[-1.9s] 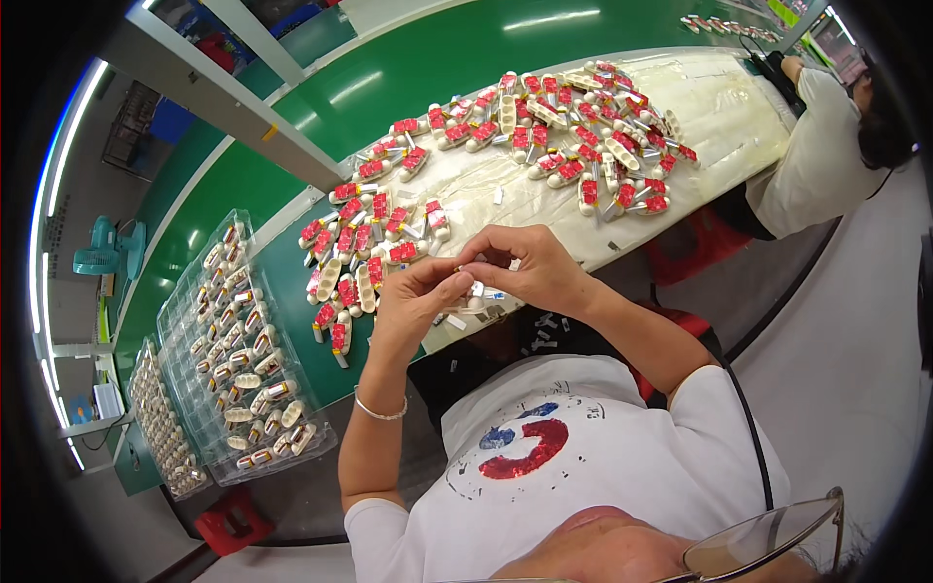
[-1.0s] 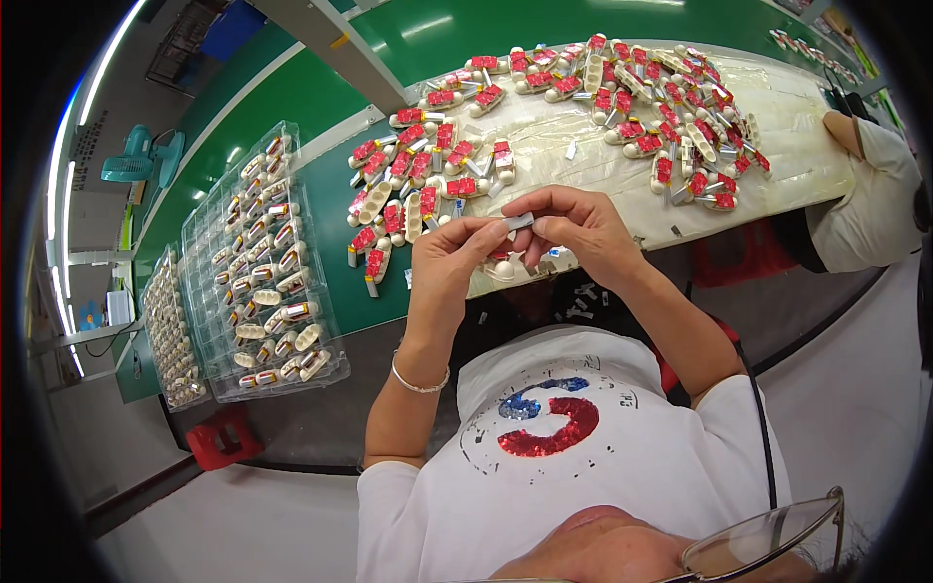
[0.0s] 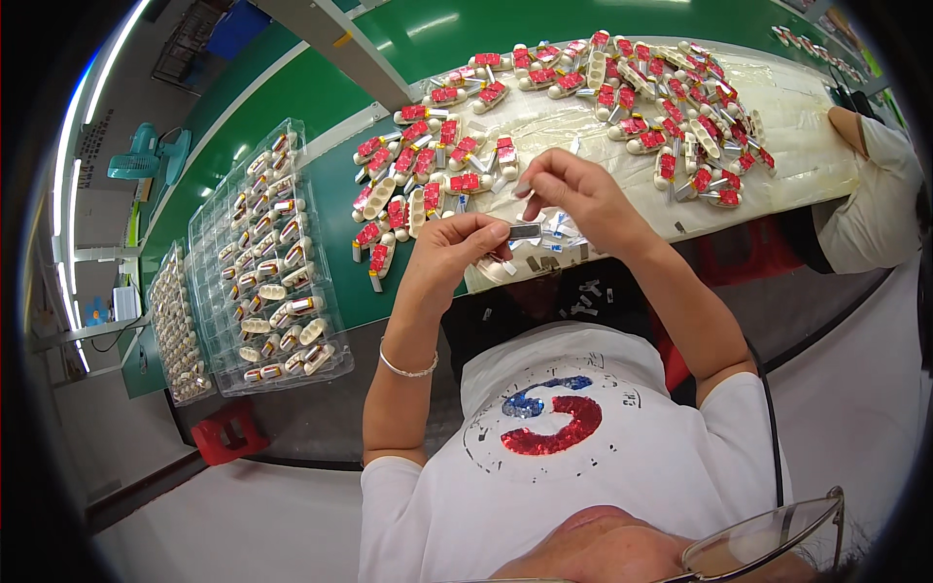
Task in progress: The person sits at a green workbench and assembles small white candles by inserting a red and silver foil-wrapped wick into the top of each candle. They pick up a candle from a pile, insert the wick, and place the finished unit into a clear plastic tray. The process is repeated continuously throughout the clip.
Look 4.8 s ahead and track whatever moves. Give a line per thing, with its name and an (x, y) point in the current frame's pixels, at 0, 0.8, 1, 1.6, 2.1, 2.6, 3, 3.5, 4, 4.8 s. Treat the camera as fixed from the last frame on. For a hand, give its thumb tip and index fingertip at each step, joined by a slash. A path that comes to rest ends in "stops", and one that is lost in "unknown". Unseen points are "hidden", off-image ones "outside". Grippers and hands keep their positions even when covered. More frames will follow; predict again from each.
white candle with red board and silver tab: (491, 257) (510, 245) (501, 240) (487, 238) (490, 248) (493, 234) (491, 239) (487, 229) stops
left hand: (499, 226)/(508, 233) (514, 257)/(512, 222) (514, 263)/(502, 223) (503, 253)/(485, 218) (508, 260)/(493, 227) (472, 238)/(470, 215) (492, 252)/(482, 221) (495, 240)/(484, 216) (506, 247)/(493, 216) (491, 223)/(491, 203)
right hand: (536, 185)/(527, 188) (529, 217)/(523, 202) (531, 230)/(527, 211) (522, 245)/(508, 220) (532, 253)/(512, 232) (519, 254)/(508, 212) (522, 245)/(508, 222) (515, 232)/(503, 206) (519, 229)/(514, 217) (521, 214)/(507, 209)

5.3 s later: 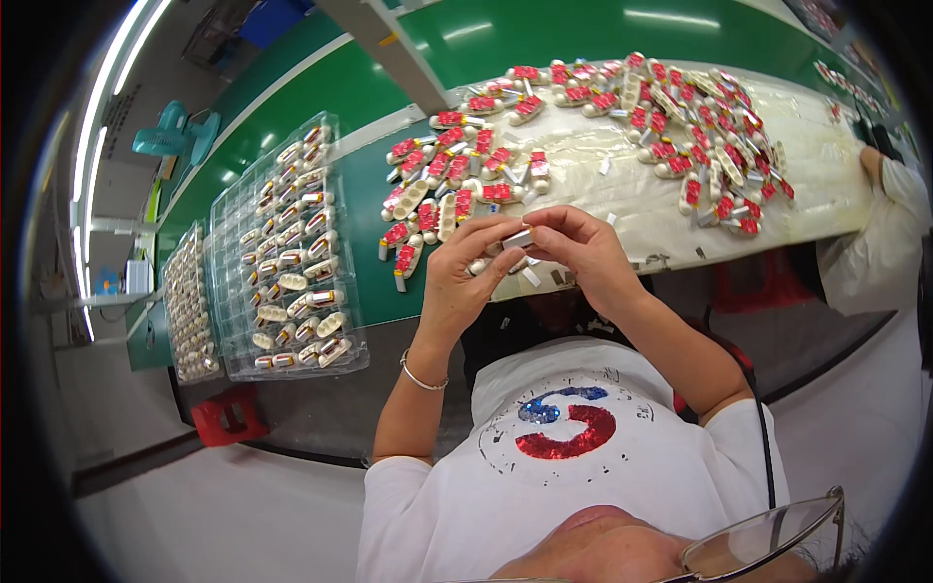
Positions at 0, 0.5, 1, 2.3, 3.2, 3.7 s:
white candle with red board and silver tab: (507, 245) (281, 238) (252, 218) hidden hidden hidden
white candle with red board and silver tab: (539, 169) (534, 168) (559, 167) (535, 243) (523, 278) (531, 274)
left hand: (523, 251)/(518, 224) (279, 242)/(279, 234) (251, 223)/(250, 218) (559, 217)/(574, 203) (521, 233)/(531, 236) (529, 231)/(537, 231)
right hand: (541, 230)/(528, 220) (561, 184)/(551, 181) (558, 211)/(564, 196) (588, 229)/(581, 211) (564, 243)/(540, 226) (573, 237)/(547, 223)

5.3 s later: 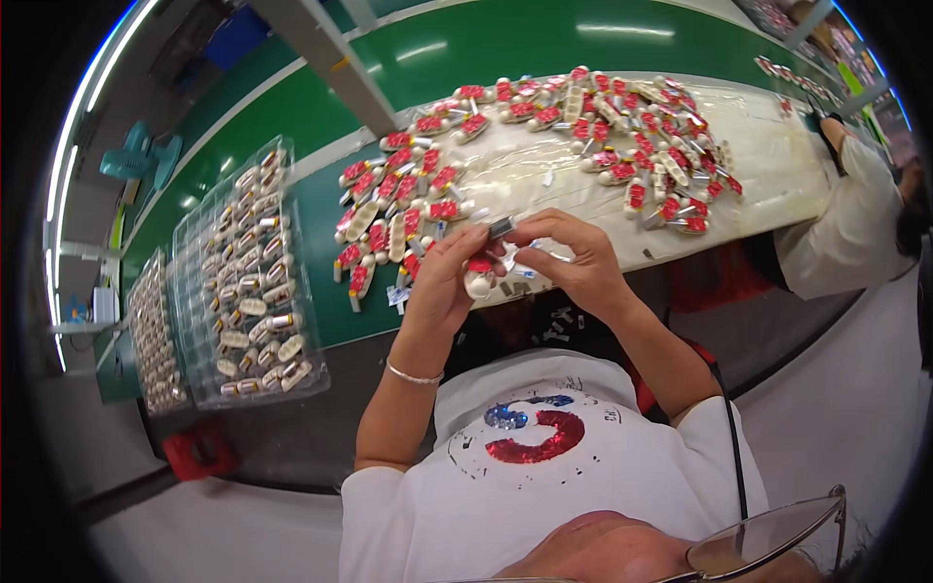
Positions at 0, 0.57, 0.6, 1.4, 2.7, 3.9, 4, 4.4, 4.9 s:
white candle with red board and silver tab: (480, 270) (477, 257) (478, 253) (465, 255) (460, 267) (478, 260) (474, 261) (469, 258) (446, 271)
left hand: (472, 230)/(493, 232) (445, 235)/(485, 220) (449, 239)/(484, 219) (467, 267)/(460, 235) (473, 272)/(467, 243) (456, 257)/(460, 249) (460, 258)/(461, 249) (471, 266)/(462, 243) (453, 280)/(444, 249)
right hand: (519, 260)/(510, 238) (508, 229)/(505, 213) (510, 228)/(506, 211) (495, 257)/(485, 237) (498, 270)/(479, 246) (494, 269)/(488, 245) (494, 268)/(488, 248) (494, 263)/(486, 243) (469, 262)/(463, 242)

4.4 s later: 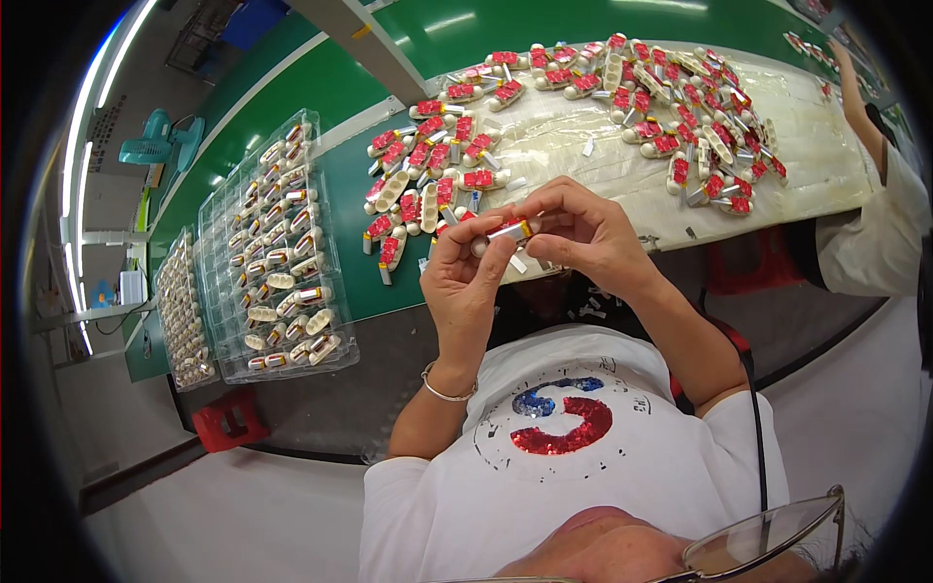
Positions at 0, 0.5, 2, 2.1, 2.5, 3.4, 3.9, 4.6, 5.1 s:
white candle with red board and silver tab: (504, 233) (481, 246) hidden hidden hidden hidden hidden hidden hidden
white candle with red board and silver tab: hidden hidden hidden hidden (652, 142) (652, 142) (652, 142) (652, 142) (686, 176)
pile of white and red candles: (688, 117) (688, 117) (688, 117) (682, 116) (631, 109) (627, 101) (625, 114) stops
left hand: (506, 241)/(498, 217) (487, 255)/(478, 222) (234, 193)/(227, 180) (237, 184)/(232, 170) (529, 236)/(535, 159) (575, 71)/(560, 48) (546, 126)/(532, 78) (534, 220)/(502, 168) (546, 236)/(540, 189)
right hand: (531, 239)/(523, 218) (505, 237)/(498, 215) (694, 195)/(713, 150) (681, 195)/(699, 149) (523, 174)/(531, 135) (716, 126)/(718, 94) (668, 107)/(672, 75) (651, 71)/(642, 52) (705, 195)/(711, 171)

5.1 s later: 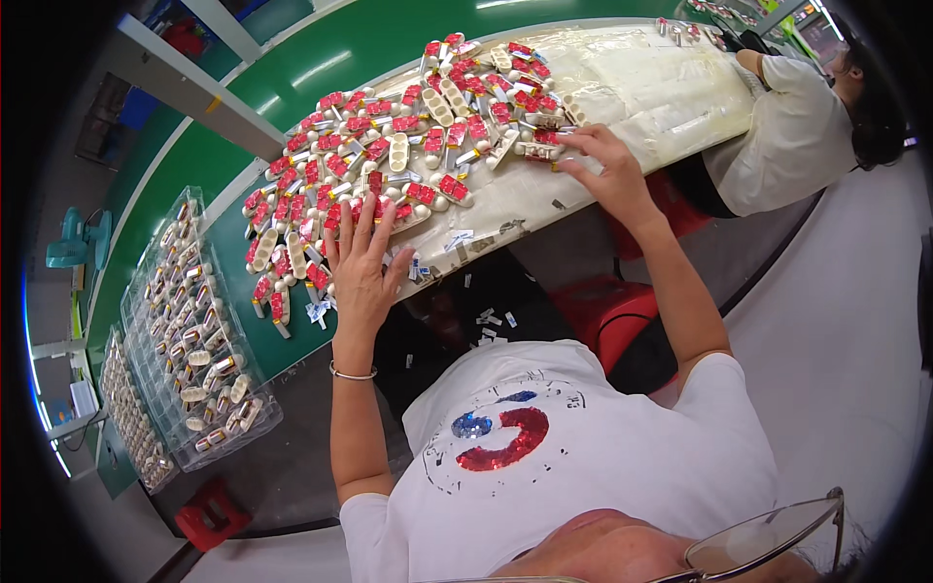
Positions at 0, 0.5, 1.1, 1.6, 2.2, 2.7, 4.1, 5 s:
white candle with red board and silver tab: (536, 150) (515, 164) (371, 284) (368, 307) (377, 294) (375, 289) (387, 295) (392, 272)
left hand: (414, 250)/(396, 206) (432, 268)/(407, 223) (367, 287)/(353, 257) (375, 290)/(376, 277) (385, 270)/(389, 270) (384, 266)/(386, 264) (386, 273)/(394, 277) (392, 281)/(387, 253)
right hand: (565, 163)/(565, 138) (518, 178)/(517, 164) (396, 261)/(381, 259) (391, 276)/(368, 277) (416, 256)/(384, 254) (416, 249)/(385, 247) (410, 265)/(407, 256) (406, 250)/(389, 230)

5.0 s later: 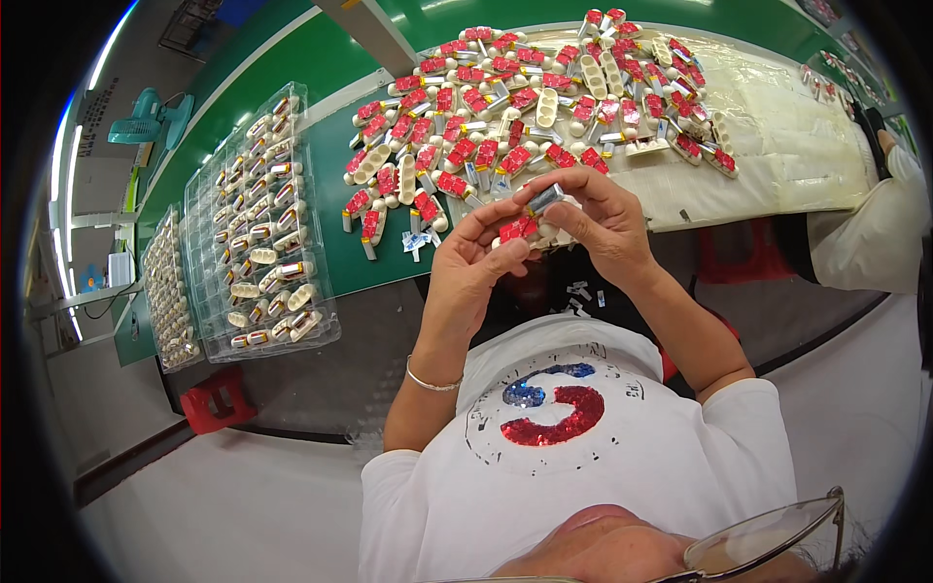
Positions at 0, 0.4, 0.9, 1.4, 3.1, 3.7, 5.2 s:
white candle with red board and silver tab: (520, 230) (505, 228) (489, 232) (489, 234) (521, 221) (473, 240) hidden
left hand: (518, 239)/(516, 208) (518, 241)/(497, 204) (500, 245)/(486, 210) (497, 249)/(484, 210) (518, 246)/(513, 222) (478, 247)/(466, 218) (253, 230)/(249, 213)
right hand: (547, 214)/(533, 187) (537, 230)/(520, 192) (518, 240)/(500, 209) (520, 244)/(501, 215) (536, 226)/(521, 195) (512, 222)/(502, 196) (617, 149)/(608, 138)

